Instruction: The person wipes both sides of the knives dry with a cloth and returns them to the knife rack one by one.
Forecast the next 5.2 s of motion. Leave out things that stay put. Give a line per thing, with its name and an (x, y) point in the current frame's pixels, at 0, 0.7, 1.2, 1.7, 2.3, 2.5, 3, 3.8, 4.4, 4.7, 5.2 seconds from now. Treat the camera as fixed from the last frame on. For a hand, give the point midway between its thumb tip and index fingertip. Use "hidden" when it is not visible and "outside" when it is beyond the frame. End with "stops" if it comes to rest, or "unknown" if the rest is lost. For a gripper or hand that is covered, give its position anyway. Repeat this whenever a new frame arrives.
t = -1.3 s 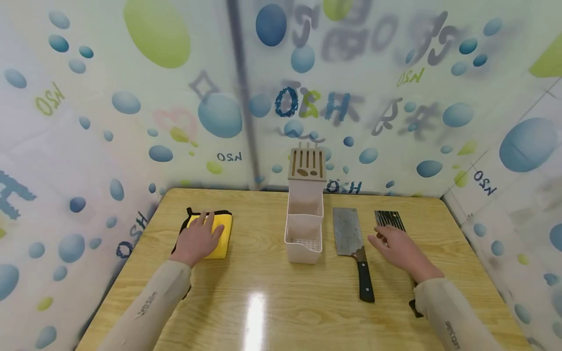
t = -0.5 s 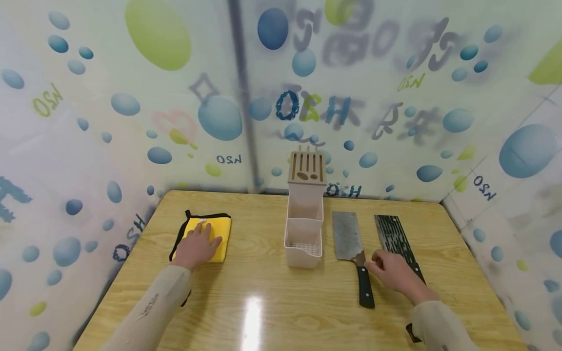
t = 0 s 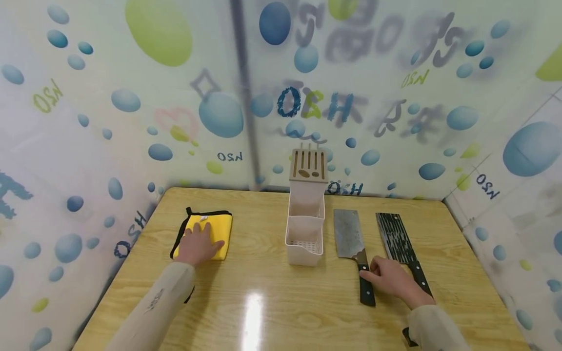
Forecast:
yellow cloth with black trim: (207, 235) (207, 235) (207, 235) (208, 237) (210, 238) (210, 238) (212, 234) (219, 223) (225, 214) (228, 209) (238, 197)
silver cleaver with black handle: (353, 248) (353, 248) (353, 248) (353, 247) (354, 242) (355, 241) (356, 236) (358, 228) (357, 216) (357, 211) (357, 204)
left hand: (210, 234) (211, 237) (213, 242) (215, 243) (216, 244) (214, 242) (211, 234) (213, 222) (220, 214) (225, 210) (234, 199)
right hand: (361, 275) (359, 277) (360, 277) (363, 275) (364, 269) (365, 267) (364, 260) (365, 250) (366, 239) (368, 235) (368, 229)

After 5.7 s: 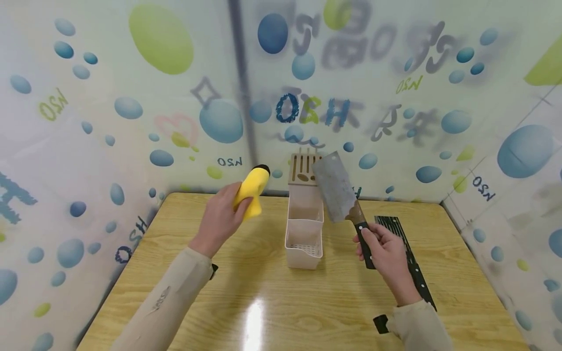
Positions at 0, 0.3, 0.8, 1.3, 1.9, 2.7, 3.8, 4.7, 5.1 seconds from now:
yellow cloth with black trim: (247, 194) (253, 193) (271, 194) (278, 195) (283, 199) (286, 202) (282, 208) (277, 206) (273, 199)
silver cleaver with black handle: (343, 202) (336, 203) (323, 207) (317, 207) (313, 204) (313, 202) (317, 198) (317, 197) (312, 200)
left hand: (243, 193) (251, 188) (272, 190) (286, 191) (297, 196) (307, 202) (301, 211) (295, 207) (293, 199)
right hand: (355, 227) (348, 228) (336, 230) (330, 231) (325, 230) (324, 229) (327, 222) (327, 224) (324, 228)

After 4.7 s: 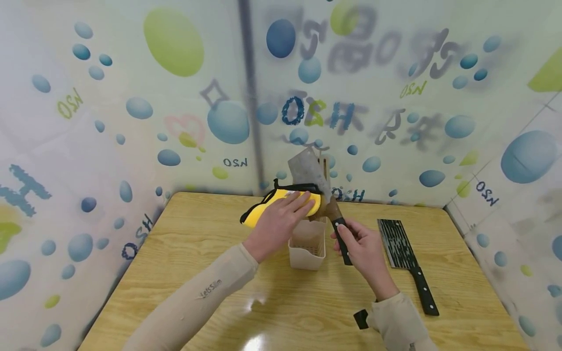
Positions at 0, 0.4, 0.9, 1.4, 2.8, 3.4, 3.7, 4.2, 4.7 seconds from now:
yellow cloth with black trim: (281, 206) (277, 199) (276, 191) (274, 187) (263, 178) (259, 179) (259, 181) (260, 183) (263, 186)
left hand: (299, 207) (297, 199) (296, 191) (293, 185) (281, 174) (276, 174) (275, 176) (277, 179) (281, 183)

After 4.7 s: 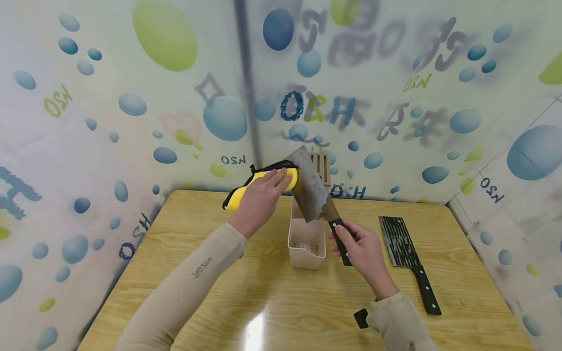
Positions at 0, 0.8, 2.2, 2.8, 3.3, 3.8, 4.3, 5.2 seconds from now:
yellow cloth with black trim: (261, 185) (263, 190) (272, 197) (276, 198) (280, 197) (284, 202) (279, 201) (268, 186)
left hand: (279, 182) (282, 187) (293, 197) (299, 199) (302, 200) (305, 206) (301, 204) (288, 182)

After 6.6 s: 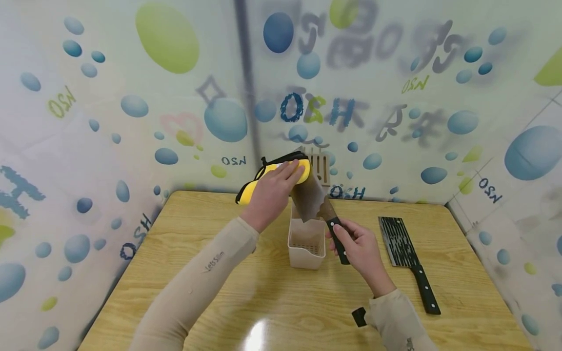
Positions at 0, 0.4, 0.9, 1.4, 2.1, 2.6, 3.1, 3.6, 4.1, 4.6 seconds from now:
yellow cloth with black trim: (274, 178) (278, 182) (286, 188) (292, 192) (297, 201) (299, 207) (301, 212) (300, 207) (293, 198) (295, 203)
silver cleaver with black handle: (313, 198) (315, 194) (316, 191) (317, 188) (318, 184) (319, 182) (320, 181) (319, 180) stops
left hand: (291, 174) (295, 179) (305, 185) (312, 191) (316, 200) (320, 208) (325, 215) (320, 207) (312, 195) (315, 204)
right hand: (327, 224) (327, 224) (327, 221) (327, 220) (333, 212) (334, 209) (336, 207) (335, 207) stops

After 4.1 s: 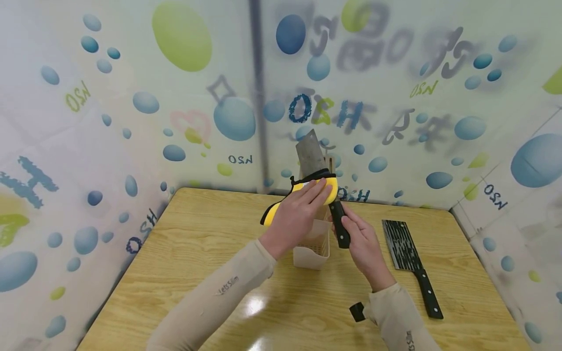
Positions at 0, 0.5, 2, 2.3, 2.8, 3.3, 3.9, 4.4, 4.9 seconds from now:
yellow cloth with black trim: (300, 197) (301, 202) (292, 195) (293, 194) (295, 197) (297, 206) (294, 209) (287, 204) (279, 193)
silver cleaver with black handle: (321, 181) (322, 181) (317, 184) (320, 185) (322, 184) (320, 183) (318, 187) (314, 189) (313, 191)
left hand: (319, 195) (321, 204) (309, 192) (311, 190) (314, 194) (318, 206) (315, 210) (309, 203) (299, 191)
right hand: (337, 207) (337, 206) (328, 213) (329, 211) (329, 215) (330, 214) (329, 214) (329, 217) (328, 219)

